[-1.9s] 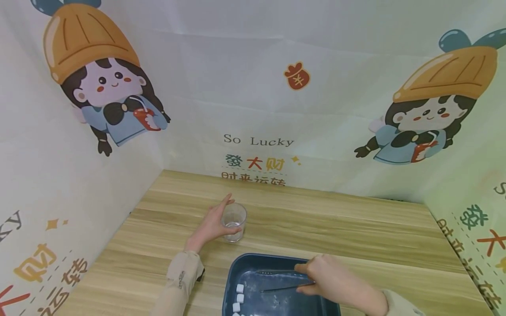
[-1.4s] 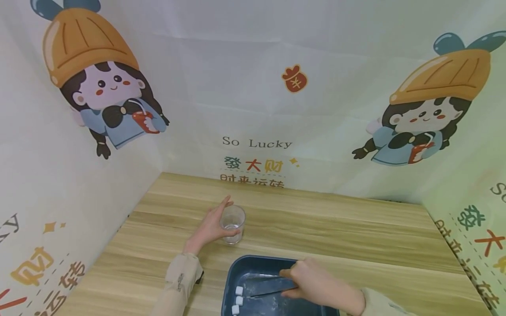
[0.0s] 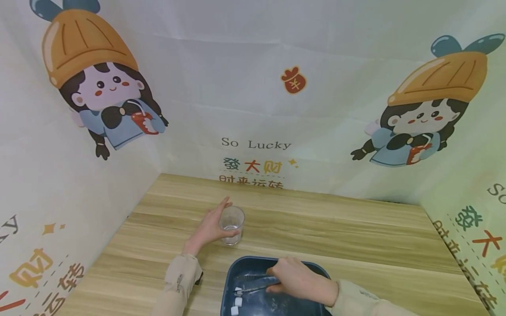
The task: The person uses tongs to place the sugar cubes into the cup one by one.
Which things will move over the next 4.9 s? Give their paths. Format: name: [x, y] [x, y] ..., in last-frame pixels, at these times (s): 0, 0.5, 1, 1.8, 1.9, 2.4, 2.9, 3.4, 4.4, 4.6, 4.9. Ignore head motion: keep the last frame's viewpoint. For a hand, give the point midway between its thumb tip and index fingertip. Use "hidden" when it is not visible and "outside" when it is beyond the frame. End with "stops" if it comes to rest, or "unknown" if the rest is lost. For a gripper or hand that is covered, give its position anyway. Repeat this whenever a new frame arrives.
metal tongs: [262, 284] [262, 286] [263, 287] [266, 285] [267, 285] [272, 281] [278, 271] [287, 265] [293, 237] [294, 232] [292, 224]
white sugar cube: [238, 291] [238, 291] [239, 293] [241, 290] [242, 289] [248, 283] [252, 274] [259, 265] [267, 235] [268, 229] [267, 221]
right hand: [262, 278] [261, 281] [262, 281] [264, 279] [265, 279] [272, 278] [278, 269] [286, 259] [296, 237] [296, 232] [294, 224]

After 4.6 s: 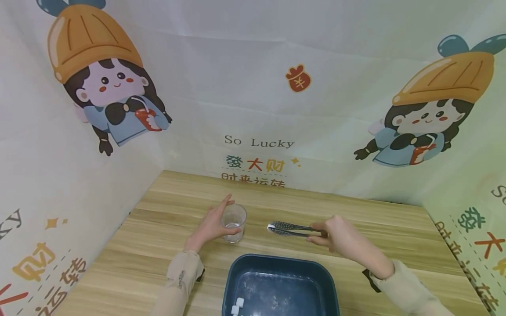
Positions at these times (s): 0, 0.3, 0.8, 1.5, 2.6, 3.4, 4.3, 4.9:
metal tongs: [296, 230] [295, 223] [289, 214] [274, 206] [263, 209] [274, 221] [284, 230] [297, 242]
white sugar cube: [270, 227] [270, 219] [264, 211] [251, 203] [236, 224] stops
right hand: [298, 230] [296, 223] [289, 214] [275, 206] [264, 211] [274, 221] [284, 230] [297, 239]

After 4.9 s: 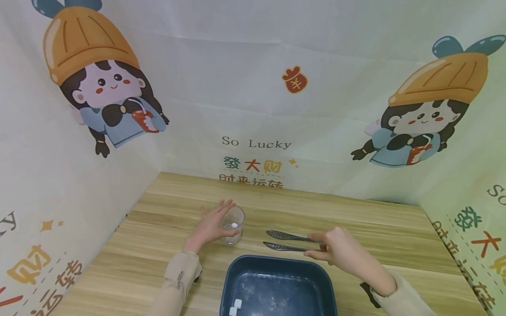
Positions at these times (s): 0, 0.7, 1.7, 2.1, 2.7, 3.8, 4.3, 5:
metal tongs: [294, 242] [298, 264] [271, 289] [265, 293] [262, 297] [265, 291] [268, 277] [278, 261]
white sugar cube: [237, 303] [237, 303] [237, 303] [237, 303] [237, 303] [239, 296] [238, 277] [247, 256]
right hand: [295, 240] [300, 265] [273, 282] [266, 283] [263, 289] [265, 282] [270, 270] [280, 256]

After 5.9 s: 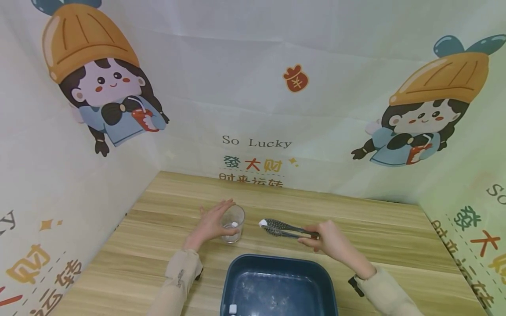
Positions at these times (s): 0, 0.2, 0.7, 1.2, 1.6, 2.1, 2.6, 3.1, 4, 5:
metal tongs: [289, 231] [289, 225] [283, 218] [273, 214] [265, 213] [262, 214] [265, 214] [271, 216] [279, 228] [297, 257]
white sugar cube: [263, 223] [262, 218] [258, 211] [248, 209] [241, 209] [239, 220] hidden hidden hidden hidden
right hand: [290, 231] [289, 226] [283, 218] [273, 213] [266, 212] [263, 213] [266, 216] [268, 213] [282, 225] [296, 251]

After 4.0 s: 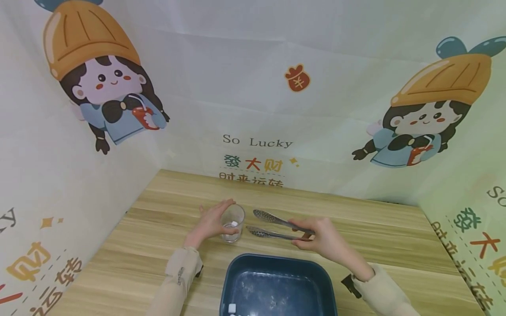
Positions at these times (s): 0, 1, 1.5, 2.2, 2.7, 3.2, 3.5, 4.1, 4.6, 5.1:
metal tongs: [279, 227] [297, 257] [303, 270] [302, 284] [300, 290] [288, 302] [284, 306] [280, 310] [280, 312] [276, 312]
right hand: [282, 225] [295, 251] [301, 264] [302, 276] [299, 280] [287, 290] [282, 295] [278, 304] [276, 305] [271, 305]

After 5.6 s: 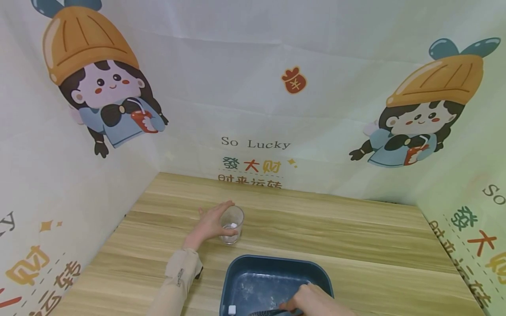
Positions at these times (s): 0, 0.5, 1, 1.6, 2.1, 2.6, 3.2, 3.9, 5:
metal tongs: [275, 312] [275, 312] [277, 311] [282, 310] [290, 308] [298, 303] [299, 291] [303, 271] [300, 244]
white sugar cube: hidden hidden [250, 314] [252, 311] [261, 306] [266, 300] [267, 285] [270, 261] [271, 233]
right hand: [270, 305] [270, 305] [273, 304] [279, 299] [287, 295] [295, 292] [299, 287] [301, 268] [298, 243]

